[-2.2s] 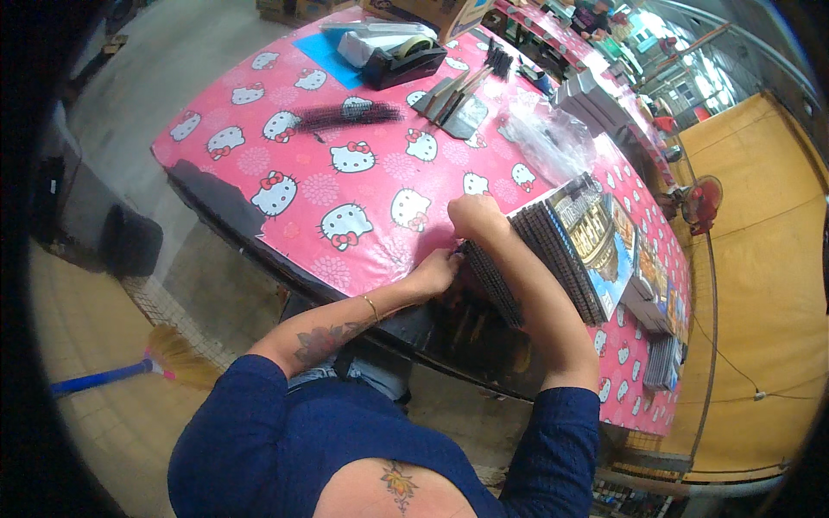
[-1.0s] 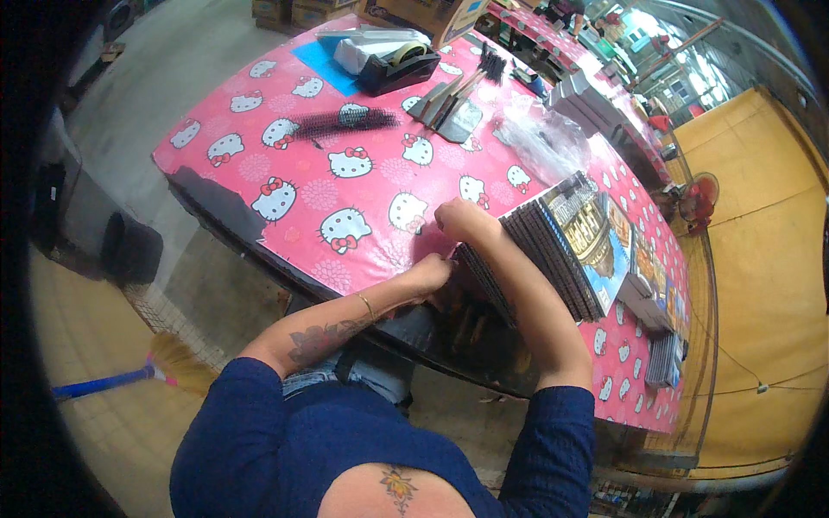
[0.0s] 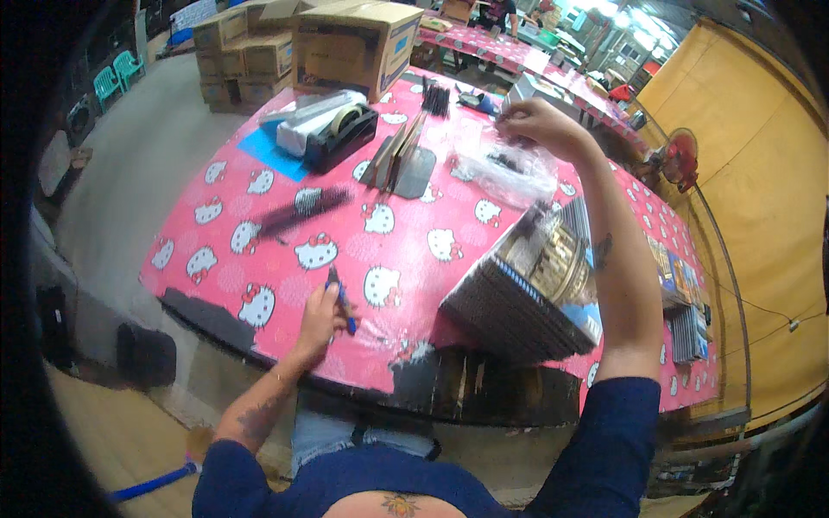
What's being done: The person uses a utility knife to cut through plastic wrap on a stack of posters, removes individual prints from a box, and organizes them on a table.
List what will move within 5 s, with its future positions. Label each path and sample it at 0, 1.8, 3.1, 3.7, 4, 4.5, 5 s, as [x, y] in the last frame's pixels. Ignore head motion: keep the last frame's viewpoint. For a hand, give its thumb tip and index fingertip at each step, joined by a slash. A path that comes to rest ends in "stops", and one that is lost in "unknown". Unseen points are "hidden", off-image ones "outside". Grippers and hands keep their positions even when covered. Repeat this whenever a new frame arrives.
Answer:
blue-handled cutting pliers: [341, 299] [462, 299] [456, 302] [451, 318] [451, 320] [449, 308] [449, 303]
left hand: [336, 287]/[345, 290] [458, 301]/[471, 293] [450, 296]/[455, 278] [444, 302]/[453, 311] [448, 302]/[453, 309] [447, 309]/[448, 295] [441, 308]/[448, 317]
right hand: [501, 128]/[499, 131] [503, 284]/[488, 252] stops

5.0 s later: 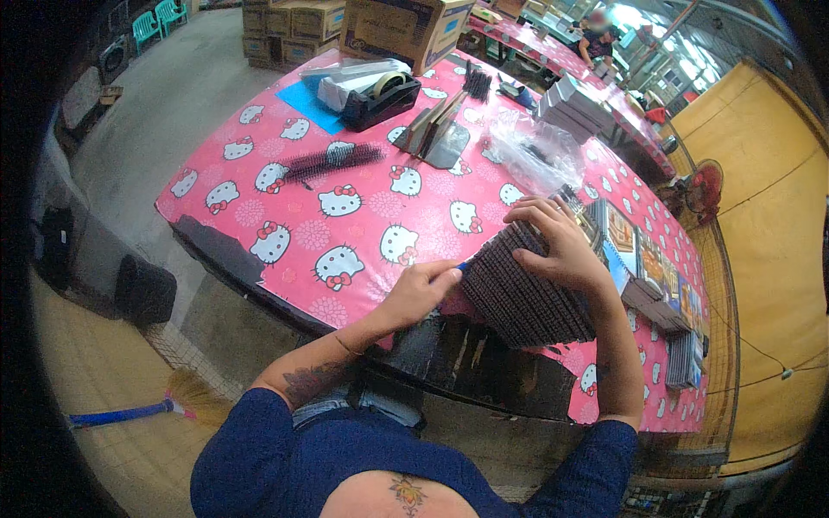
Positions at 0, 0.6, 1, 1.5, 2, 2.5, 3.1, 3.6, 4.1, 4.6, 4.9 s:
blue-handled cutting pliers: [461, 268] [453, 288] [456, 280] [451, 281] [451, 284] [452, 280] [446, 299] [440, 297] [439, 299] [441, 283] [444, 278]
left hand: [453, 271]/[458, 282] [453, 277]/[453, 292] [453, 272]/[450, 284] [452, 277]/[458, 274] [452, 279]/[450, 273] [448, 286]/[450, 277] [442, 283]/[450, 286] [441, 282]/[447, 286] [438, 280]/[437, 297] [442, 285]/[437, 291] [440, 284]/[438, 288]

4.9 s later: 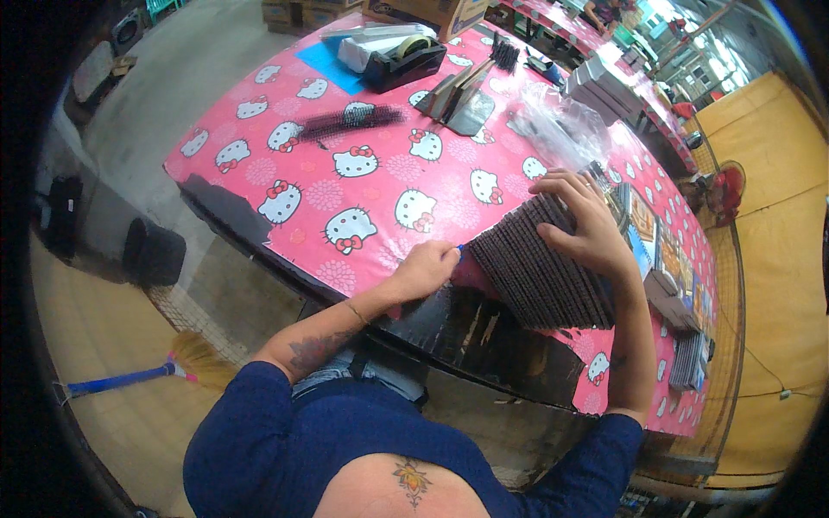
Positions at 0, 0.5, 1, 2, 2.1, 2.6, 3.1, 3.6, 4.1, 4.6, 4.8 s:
blue-handled cutting pliers: [460, 249] [448, 270] [445, 275] [446, 272] [442, 273] [414, 225] [386, 178] [377, 183] stops
bunch of black spiral coils: [350, 122] [350, 122] [350, 122] [350, 122] [350, 122] [350, 122] [350, 122] [364, 118] [481, 50] [499, 46] [499, 46]
left hand: [456, 254]/[454, 258] [453, 255]/[452, 263] [446, 252]/[449, 263] [445, 249]/[450, 262] [445, 249]/[450, 262] [455, 260]/[447, 256] [386, 191]/[387, 170] [343, 130]/[340, 117] [473, 33]/[482, 32] [487, 26]/[497, 27] [489, 35]/[496, 33]
right hand: [548, 230]/[541, 191] [547, 230]/[540, 189] [545, 229]/[539, 188] [546, 228]/[538, 189] [548, 228]/[540, 189] [547, 229]/[540, 190] [704, 185]/[676, 147] [604, 362]/[606, 359] [543, 373]/[550, 375] [543, 375]/[553, 377] [547, 372]/[558, 373]

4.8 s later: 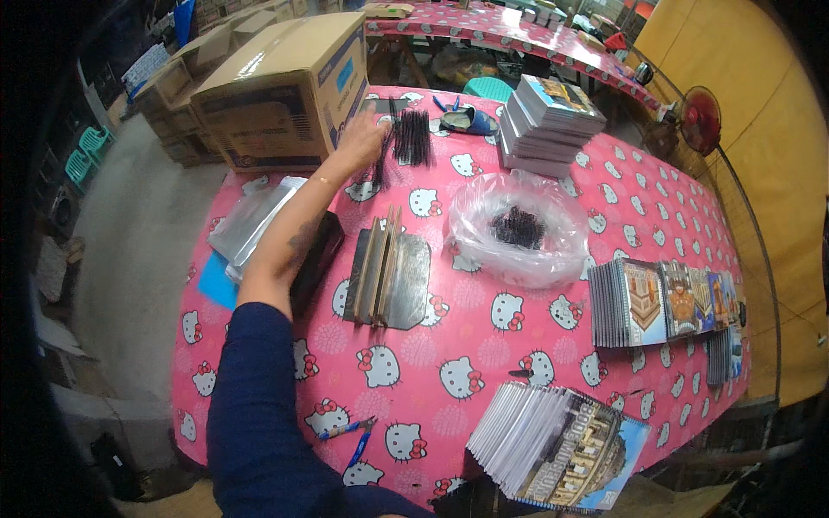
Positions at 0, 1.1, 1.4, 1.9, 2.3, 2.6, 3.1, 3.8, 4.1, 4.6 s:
stack of blue lake-cover notebooks: [495, 440] [495, 440] [495, 440] [495, 440] [495, 440] [495, 440] [495, 440] [522, 452] [524, 451] [557, 460]
left hand: [379, 135]/[387, 124] [404, 500]/[429, 490] [406, 499]/[432, 490] [410, 500]/[435, 490] [400, 502]/[422, 490] [389, 502]/[412, 489] [394, 504]/[416, 490] [533, 490]/[530, 472] [513, 484]/[528, 466] [554, 485]/[549, 459]
right hand: [582, 448]/[594, 441] outside outside outside outside outside/[526, 517] [544, 457]/[537, 448] [671, 382]/[632, 366] [648, 373]/[590, 377] [627, 398]/[580, 379]

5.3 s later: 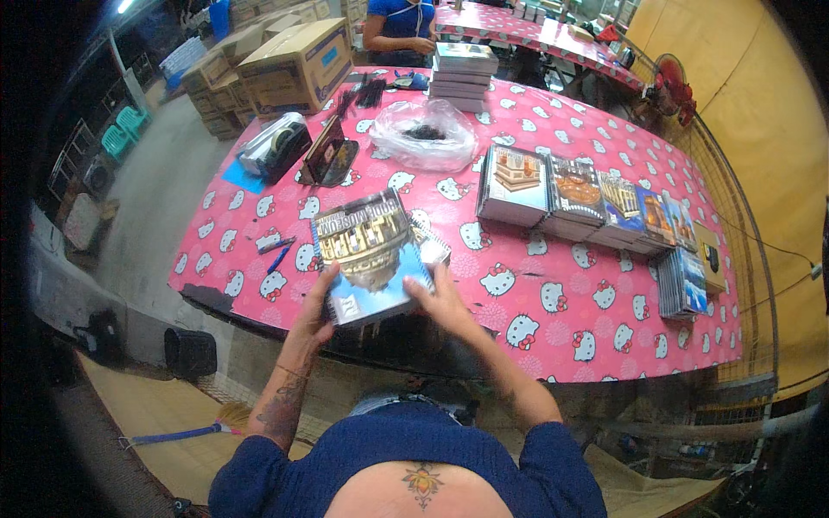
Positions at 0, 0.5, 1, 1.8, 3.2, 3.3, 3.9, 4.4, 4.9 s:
thick stack of museum-cover notebooks: [372, 256] [509, 283] [647, 279] [655, 288] stops
thin bunch of museum-cover notebooks: [430, 246] [430, 246] [430, 246] [430, 246] [388, 260] [380, 264] [526, 306] [652, 277] [655, 278]
left hand: [336, 274]/[348, 267] [470, 306]/[461, 279] [633, 281]/[626, 272] [599, 294]/[589, 264] [345, 303]/[354, 295] [356, 300]/[362, 293] [493, 328]/[489, 307] [630, 303]/[617, 283] [643, 289]/[623, 270]
right hand: [403, 282]/[420, 267] [540, 335]/[553, 301] [661, 306]/[654, 312] [622, 320]/[618, 315] [376, 326]/[360, 299] [398, 300]/[393, 270] [535, 321]/[537, 300] [651, 301]/[661, 288] [687, 285]/[701, 280]

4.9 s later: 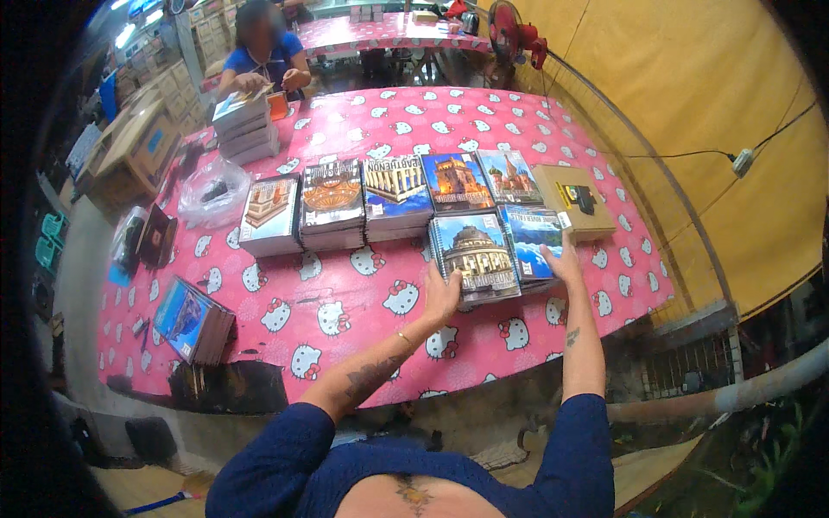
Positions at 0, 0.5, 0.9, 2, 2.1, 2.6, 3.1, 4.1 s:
stack of blue lake-cover notebooks: [190, 320] [190, 320] [190, 320] [210, 327] [219, 330] [333, 303] [398, 268] [384, 271]
left hand: [456, 274]/[429, 259] [455, 278]/[427, 256] [453, 268]/[426, 256] [190, 342]/[204, 335] [199, 338]/[214, 333] [306, 312]/[322, 307] [378, 268]/[384, 270] [197, 410]/[195, 404]
right hand: [540, 245]/[565, 230] [524, 276]/[549, 265] [512, 268]/[522, 259] [233, 332]/[242, 307] [243, 333]/[255, 310] [374, 314]/[376, 302] [454, 327]/[456, 323] [507, 249]/[535, 243]

